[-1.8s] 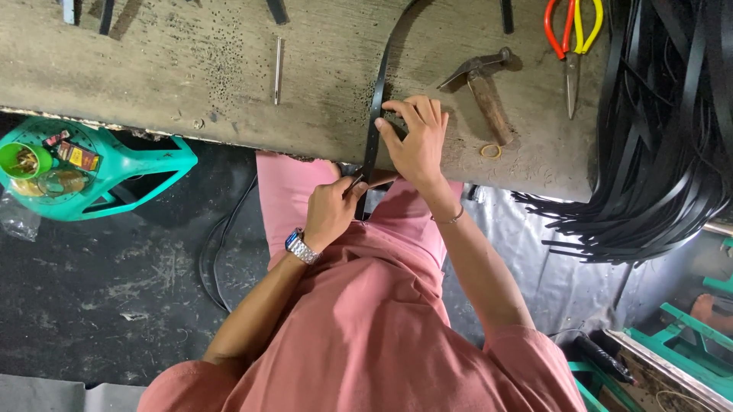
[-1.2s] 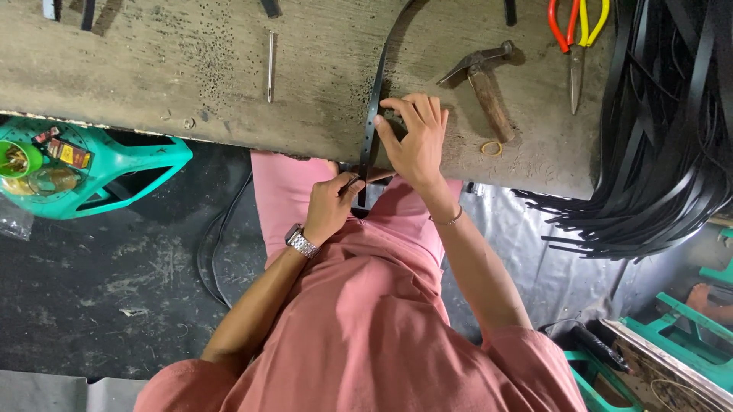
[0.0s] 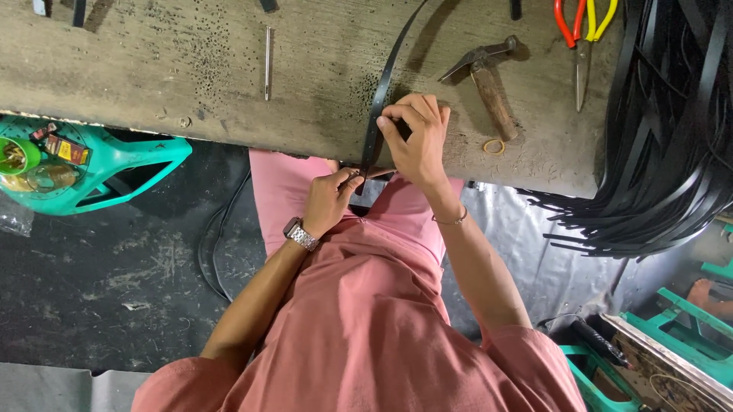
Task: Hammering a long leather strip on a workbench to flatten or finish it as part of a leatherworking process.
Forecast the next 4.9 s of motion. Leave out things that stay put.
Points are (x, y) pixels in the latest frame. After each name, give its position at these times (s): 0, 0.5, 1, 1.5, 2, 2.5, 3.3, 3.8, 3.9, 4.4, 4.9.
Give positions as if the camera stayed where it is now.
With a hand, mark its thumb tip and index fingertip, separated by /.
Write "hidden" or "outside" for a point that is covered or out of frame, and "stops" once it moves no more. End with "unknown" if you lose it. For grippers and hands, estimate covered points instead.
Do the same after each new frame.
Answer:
long black leather strip: (380, 92) (374, 88) (376, 80) (377, 77) (376, 77) (377, 78) (382, 75) (381, 75) (379, 75) (380, 75) (377, 82)
thin metal punch: hidden hidden hidden (330, 94) (315, 58) stops
shiny metal punch: (268, 63) (268, 63) (268, 63) (268, 63) (268, 54) (290, 64) (360, 84) (364, 89) (363, 89) (369, 90) (376, 103)
left hand: (360, 177)/(358, 179) (367, 190)/(362, 191) (351, 189)/(355, 188) (324, 74)/(349, 83) (274, 55)/(256, 73) (294, 71)/(289, 87) (365, 82)/(370, 89) (373, 90)/(374, 96) (374, 90)/(376, 94) (379, 96)/(378, 99) (378, 110)/(381, 107)
right hand: (379, 117)/(382, 119) (377, 116)/(386, 98) (362, 142)/(379, 100) (365, 137)/(379, 95) (363, 137)/(377, 94) (366, 137)/(379, 95) (367, 138)/(387, 93) (364, 140)/(386, 90) (365, 140)/(386, 90) (364, 137)/(386, 91) (455, 97)/(476, 69)

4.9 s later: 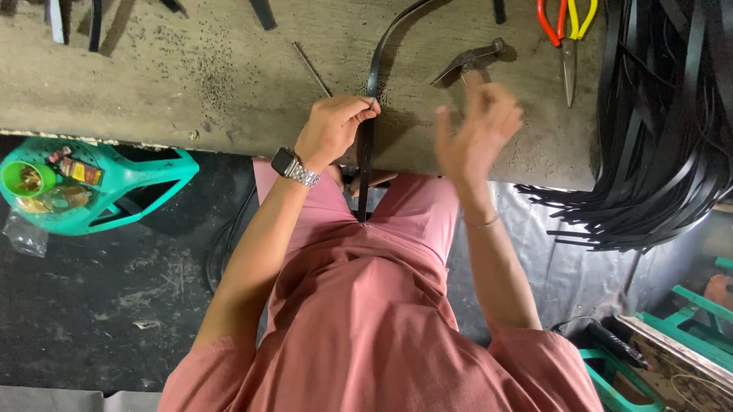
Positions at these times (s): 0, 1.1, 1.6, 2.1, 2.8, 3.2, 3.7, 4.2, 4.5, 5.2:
wooden-handled hammer: (474, 82) (416, 122) (429, 124) (500, 139) (510, 132) (434, 119) (479, 85) (480, 95) stops
shiny metal punch: (372, 106) (378, 109) (378, 112) (379, 110) (379, 109) (380, 106) (381, 108) (365, 87) (360, 89) (334, 80)
left hand: (374, 113)/(377, 110) (377, 113)/(372, 121) (374, 116)/(372, 126) (377, 112)/(378, 116) (375, 111)/(373, 121) (380, 112)/(376, 119) (383, 113)/(379, 117) (375, 89)/(371, 101) (363, 85)/(366, 96) (336, 81)/(343, 79)
right hand: (447, 97)/(465, 70) (399, 160)/(422, 159) (420, 159)/(444, 161) (426, 156)/(454, 156) (449, 156)/(464, 159) (412, 162)/(441, 166) (458, 110)/(475, 95) (373, 136)/(379, 143) (372, 134)/(380, 144) (371, 132)/(378, 90)

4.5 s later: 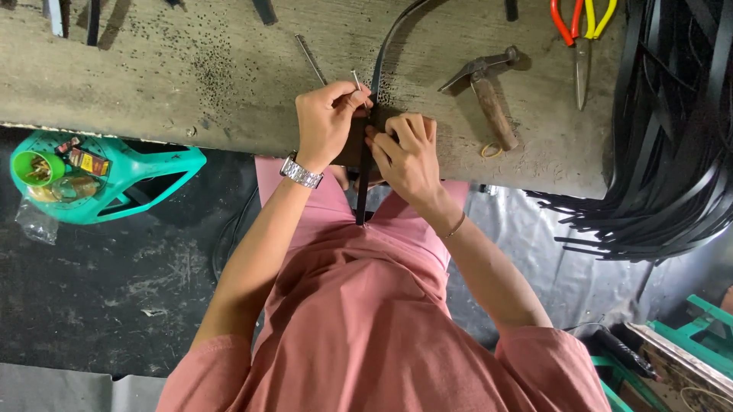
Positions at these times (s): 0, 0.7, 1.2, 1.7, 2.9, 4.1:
long black leather strip: (376, 84) (374, 82) (372, 82) (366, 82) (364, 86) (390, 97)
shiny metal punch: (361, 89) (333, 80) (269, 86) (232, 91) (244, 89) (362, 153)
left hand: (364, 85)/(367, 96) (334, 81)/(343, 79) (250, 76)/(262, 70) (228, 89)/(246, 85) (238, 87)/(257, 84) (367, 149)/(364, 158)
right hand: (373, 136)/(380, 146) (373, 133)/(379, 90) (360, 147)/(386, 82) (358, 144)/(373, 101) (357, 142)/(373, 110) (392, 115)/(386, 119)

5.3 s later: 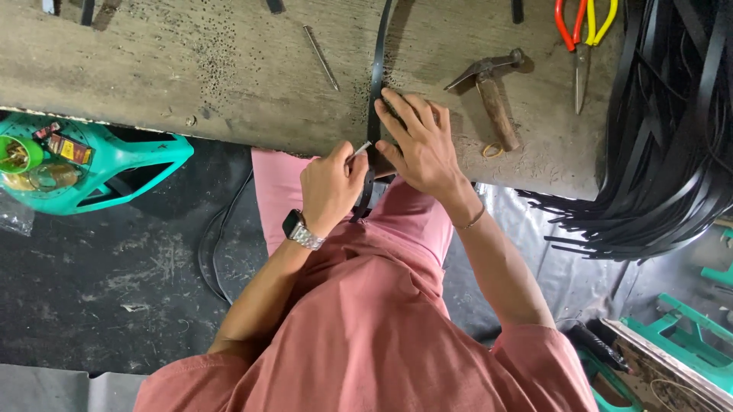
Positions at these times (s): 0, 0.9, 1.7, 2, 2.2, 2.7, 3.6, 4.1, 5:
wooden-handled hammer: (491, 97) (491, 97) (491, 97) (491, 97) (491, 97) (461, 108) (428, 127) (469, 126) (475, 129)
shiny metal punch: (355, 154) (361, 92) (365, 90) (371, 98) (377, 105) (379, 109) stops
left hand: (364, 156)/(351, 168) (367, 88)/(371, 94) (373, 91)/(375, 95) (380, 100)/(379, 108) (381, 106)/(381, 118) (380, 112)/(378, 117) (382, 116)/(375, 124) (379, 114)/(378, 122) (382, 116)/(379, 120)
right hand: (375, 142)/(377, 104) (364, 141)/(379, 98) (364, 141)/(382, 97) (361, 142)/(384, 102) (439, 101)/(461, 83) (452, 128)/(471, 128) (418, 165)/(443, 168) (445, 172)/(467, 172) (445, 168)/(452, 175)

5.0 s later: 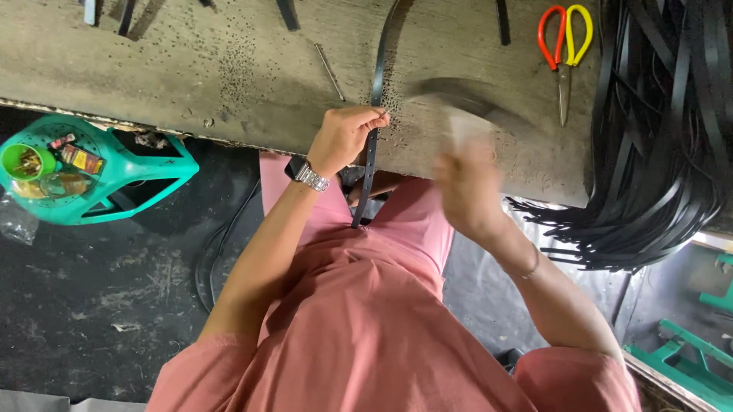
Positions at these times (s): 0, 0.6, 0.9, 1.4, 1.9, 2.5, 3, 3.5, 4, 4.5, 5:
long black leather strip: (377, 94) (377, 94) (376, 88) (376, 88) (378, 80) stops
wooden-handled hammer: (470, 132) (489, 93) (492, 102) (492, 102) (492, 102) (492, 102) (491, 99) (470, 99) (495, 106) (437, 112) (425, 109)
shiny metal punch: (384, 116) (382, 111) (375, 106) (353, 87) (366, 81) (371, 87) (380, 95) stops
left hand: (384, 120)/(382, 125) (385, 116)/(383, 121) (381, 107)/(374, 113) (356, 83)/(360, 85) (371, 81)/(375, 87) (380, 91)/(377, 99) (384, 94)/(379, 102) (382, 101)/(380, 108) (378, 104)/(379, 109) stops
right hand: (443, 166)/(449, 173) (455, 120)/(453, 99) (379, 139)/(381, 141) (373, 136)/(387, 96) (370, 137)/(382, 104) (373, 136)/(385, 106) (486, 116)/(502, 97) (471, 125)/(467, 144) (476, 140)/(472, 136) (432, 146)/(438, 161) (431, 135)/(443, 160)

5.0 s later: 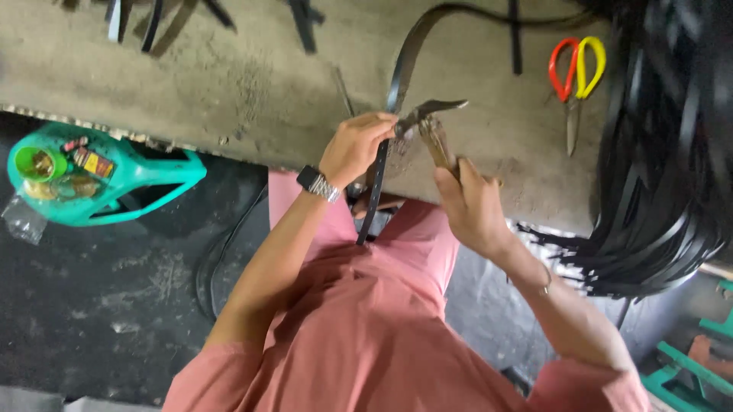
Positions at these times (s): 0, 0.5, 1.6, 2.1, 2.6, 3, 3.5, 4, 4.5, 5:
long black leather strip: (392, 105) (392, 105) (388, 114) (384, 112) (377, 111) (390, 121) stops
wooden-handled hammer: (438, 143) (451, 147) (497, 135) stops
shiny metal punch: (396, 125) (397, 125) (360, 90) (344, 116) (317, 113) (334, 113) (359, 122) (384, 130) (387, 135) (389, 139)
left hand: (388, 129)/(392, 134) (393, 132)/(392, 138) (352, 76)/(360, 77) (346, 112)/(352, 110) (317, 109)/(324, 104) (333, 109)/(343, 106) (361, 120)/(368, 117) (395, 133)/(395, 137) (395, 137)/(394, 142) (396, 144)/(393, 150)
right hand: (442, 168)/(451, 191) (449, 171)/(456, 192) (382, 163)/(382, 147) (385, 139)/(395, 121) (377, 110)/(381, 108) (390, 146)/(391, 148) (378, 177)/(391, 151) (378, 178)/(396, 149) stops

